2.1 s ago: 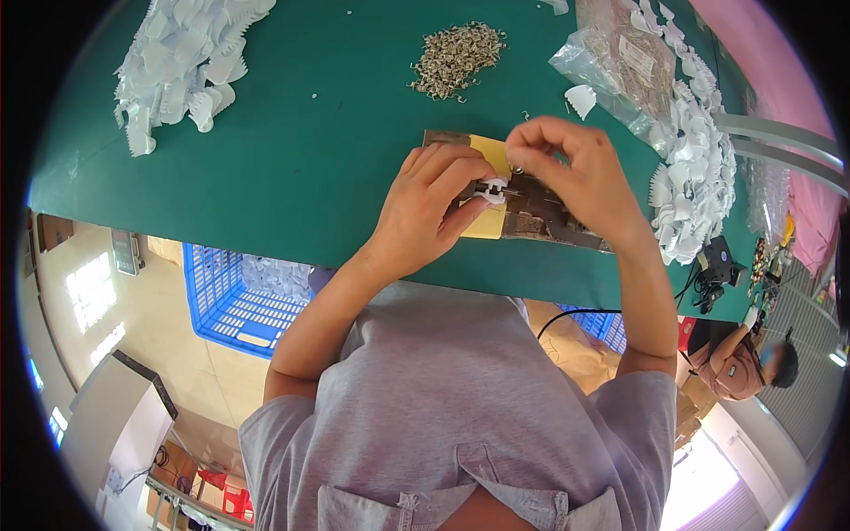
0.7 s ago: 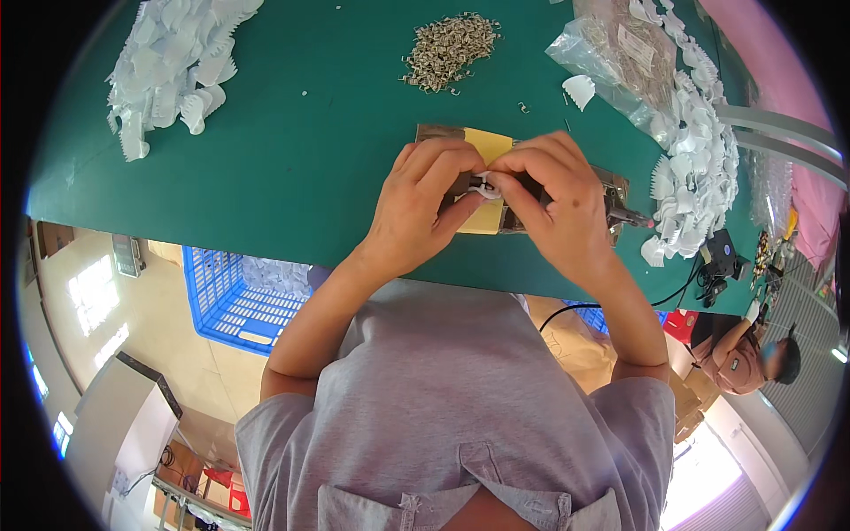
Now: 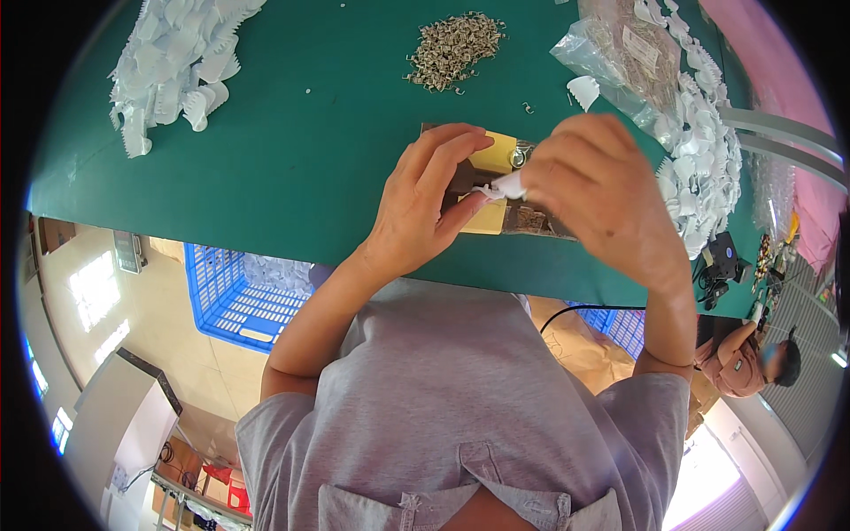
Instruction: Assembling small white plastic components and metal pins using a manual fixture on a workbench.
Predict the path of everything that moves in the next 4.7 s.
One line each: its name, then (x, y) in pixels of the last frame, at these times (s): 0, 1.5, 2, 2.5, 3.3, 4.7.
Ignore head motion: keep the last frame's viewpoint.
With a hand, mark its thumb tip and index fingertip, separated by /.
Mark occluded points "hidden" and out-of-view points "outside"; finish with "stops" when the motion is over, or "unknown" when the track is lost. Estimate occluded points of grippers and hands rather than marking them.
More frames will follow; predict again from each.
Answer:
white plastic clip half: (507, 185) (495, 176) (496, 176) (488, 177) (495, 175) (494, 159)
left hand: (478, 195)/(486, 140) (479, 196)/(492, 173) (480, 195)/(491, 173) (479, 195)/(489, 171) (474, 193)/(488, 171) (474, 189)/(481, 121)
right hand: (535, 195)/(540, 181) (537, 122)/(543, 115) (538, 154)/(531, 145) (502, 188)/(506, 182) (496, 181)/(508, 164) (521, 167)/(525, 160)

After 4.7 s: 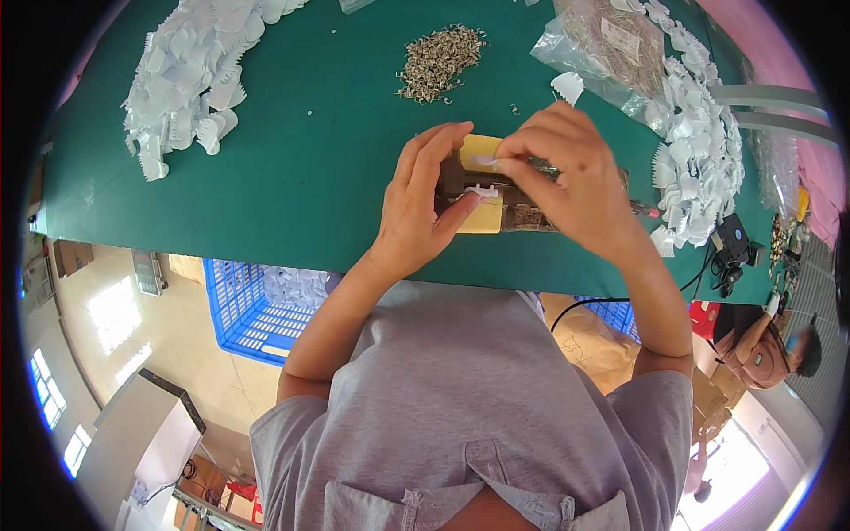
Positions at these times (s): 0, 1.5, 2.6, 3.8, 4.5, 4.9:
white plastic clip half: (485, 161) (490, 179) (490, 177) stops
left hand: (472, 192)/(469, 126) (474, 197)/(488, 173) (475, 196)/(488, 173) (479, 199)/(486, 175) stops
right hand: (512, 166)/(514, 159) (517, 103)/(524, 101) (515, 108)/(512, 102) (499, 190)/(500, 184) (493, 185)/(508, 163) (652, 196)/(636, 189)

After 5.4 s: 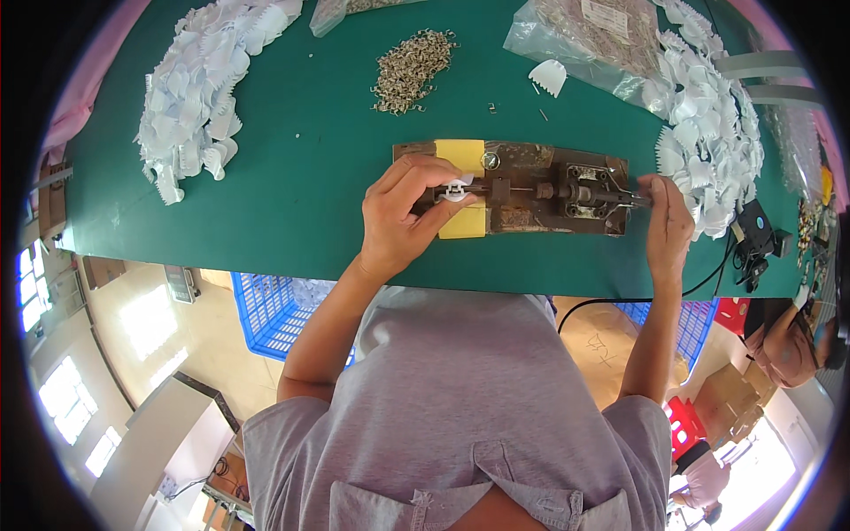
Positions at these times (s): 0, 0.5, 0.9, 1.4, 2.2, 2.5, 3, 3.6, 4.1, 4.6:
white plastic clip half: (547, 77) (547, 77) (547, 77) (547, 77) (547, 77) (547, 80) (534, 81) (453, 183) stops
white plastic clip half: hidden hidden hidden hidden hidden (293, 184) (447, 225) (465, 194) stops
red-handled fixture lever: (635, 199) (671, 206) (666, 210) (652, 202) (645, 199) stops
left hand: (462, 197)/(453, 180) (462, 195)/(452, 181) (460, 189)/(453, 175) (462, 188)/(453, 175) (213, 180)/(209, 164) (288, 187)/(287, 175) (435, 231)/(440, 221) (449, 196)/(446, 137) (455, 203)/(455, 147) (453, 200)/(455, 169)
right hand: (655, 183)/(643, 179) (710, 173)/(687, 162) (732, 193)/(710, 202) (721, 153)/(708, 180) (567, 78)/(573, 61) (559, 82)/(561, 69) (545, 76)/(550, 59) (476, 180)/(468, 167) (488, 209)/(478, 198) (476, 184)/(475, 174)

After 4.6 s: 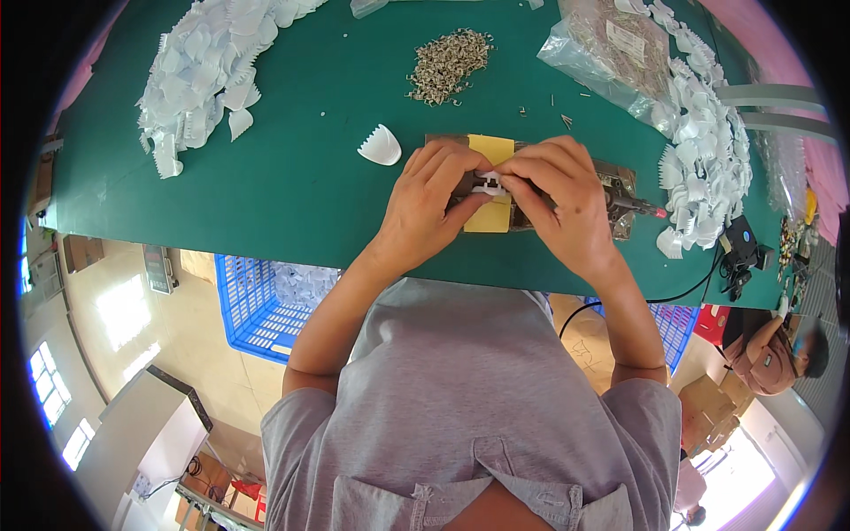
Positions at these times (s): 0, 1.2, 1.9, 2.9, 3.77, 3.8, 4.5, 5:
left hand: (476, 196)/(486, 165) (471, 191)/(473, 167) (428, 166)/(432, 139) (474, 196)/(479, 172) (484, 198)/(482, 174) stops
right hand: (507, 180)/(509, 171) (505, 199)/(514, 178) (465, 174)/(478, 181) (578, 110)/(580, 111) (527, 180)/(522, 167) (526, 181)/(520, 169) (511, 205)/(501, 189) (536, 112)/(533, 103)

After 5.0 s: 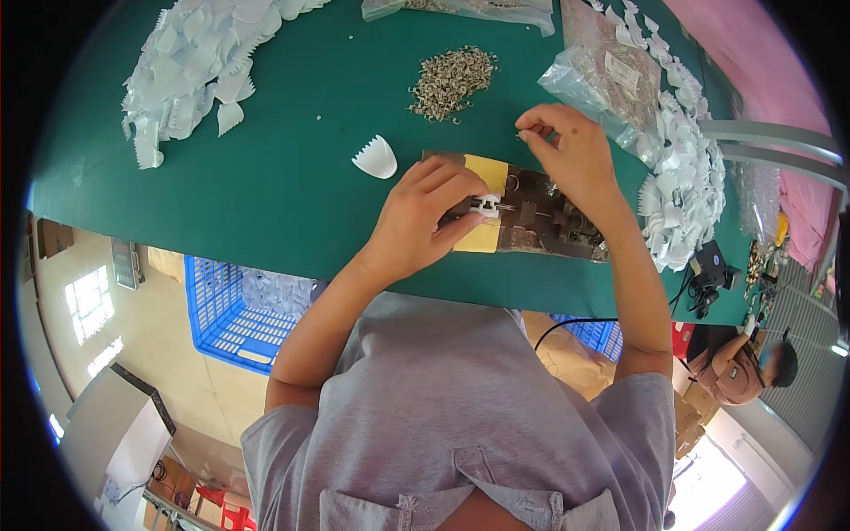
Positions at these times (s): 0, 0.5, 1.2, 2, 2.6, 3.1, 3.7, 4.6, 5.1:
white plastic clip half: (375, 158) (375, 158) (375, 158) (375, 158) (375, 158) (375, 158) (375, 158) (372, 161) (440, 199)
small metal spring: (518, 134) (514, 134) (492, 196) (488, 202) (485, 200) hidden hidden hidden hidden
left hand: (476, 216)/(480, 192) (479, 216)/(481, 193) (479, 216)/(480, 191) (478, 218)/(479, 193) (480, 216)/(479, 192) (490, 214)/(477, 194) (483, 209)/(475, 190) (361, 180)/(393, 151) (429, 203)/(437, 178)
right hand: (528, 133)/(527, 125) (520, 132)/(526, 129) (501, 200)/(502, 193) (499, 203)/(503, 198) (493, 202)/(501, 199) (639, 235)/(638, 225) (636, 201)/(642, 226) (668, 197)/(657, 198) (557, 146)/(561, 142)

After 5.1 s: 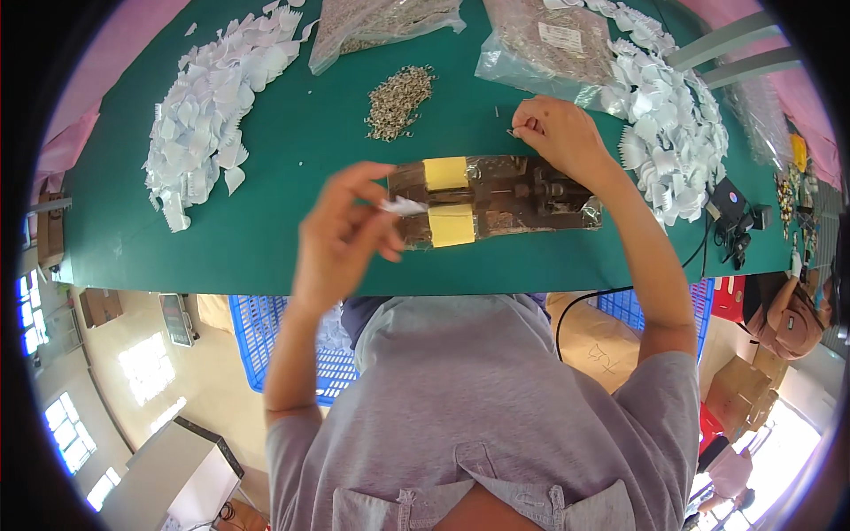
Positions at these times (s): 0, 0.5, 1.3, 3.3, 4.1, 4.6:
white plastic clip half: (402, 206) (454, 212) (451, 207) (447, 206) stops
white plastic clip half: hidden hidden hidden hidden (533, 131) (456, 165)
left hand: (391, 211)/(390, 188) (434, 223)/(440, 204) (440, 214)/(433, 173) (441, 212)/(434, 194) (444, 212)/(437, 192) (445, 214)/(442, 185)
right hand: (520, 130)/(523, 124) (487, 196)/(490, 181) (478, 199)/(474, 187) (576, 162)/(576, 155) (540, 124)/(548, 123) (462, 160)/(450, 165)

